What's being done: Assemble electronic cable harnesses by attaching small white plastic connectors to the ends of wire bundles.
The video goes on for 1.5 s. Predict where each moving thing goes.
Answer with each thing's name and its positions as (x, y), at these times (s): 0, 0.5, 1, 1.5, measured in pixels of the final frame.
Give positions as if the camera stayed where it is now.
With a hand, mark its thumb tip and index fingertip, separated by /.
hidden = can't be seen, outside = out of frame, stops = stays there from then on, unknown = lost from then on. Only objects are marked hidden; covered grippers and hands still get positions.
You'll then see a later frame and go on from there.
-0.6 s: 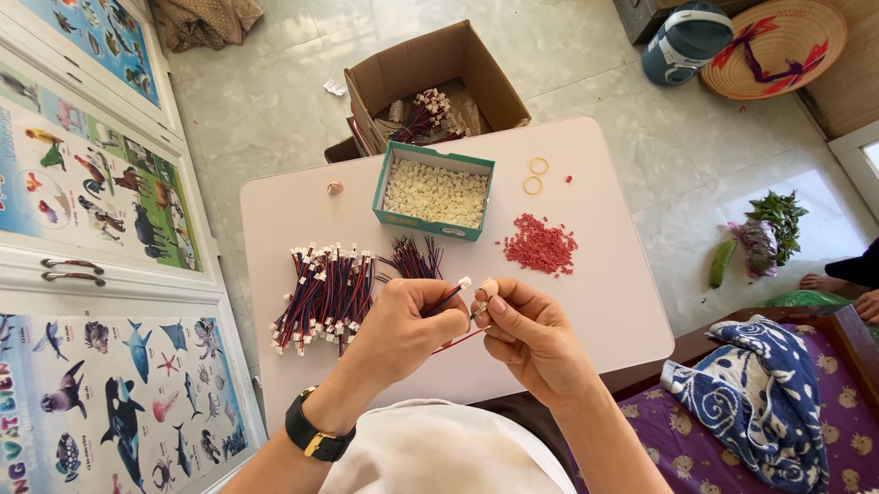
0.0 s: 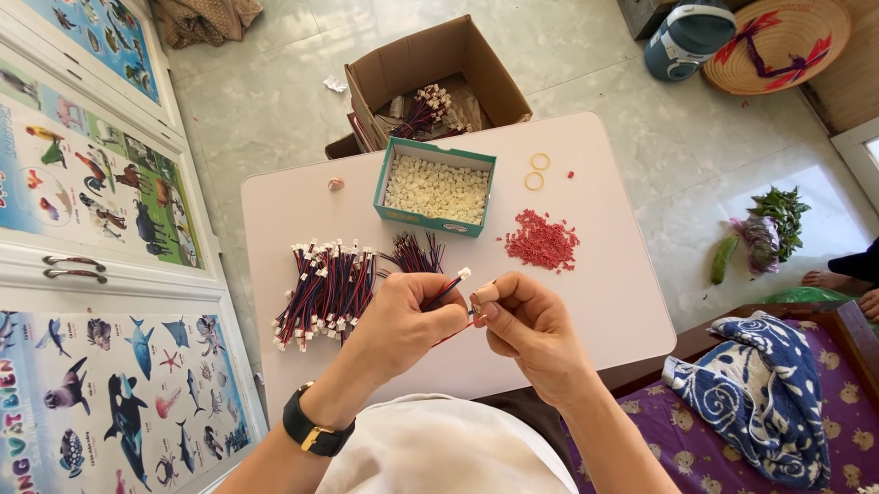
red and dark wire harness with white connectors: (446, 296) (446, 313) (443, 304) (390, 249)
left hand: (462, 322)/(459, 330) (469, 313)/(466, 308) (466, 315)/(451, 323) (398, 244)/(417, 263)
right hand: (485, 305)/(479, 303) (489, 300)/(479, 292) (489, 305)/(482, 294) (457, 300)/(460, 296)

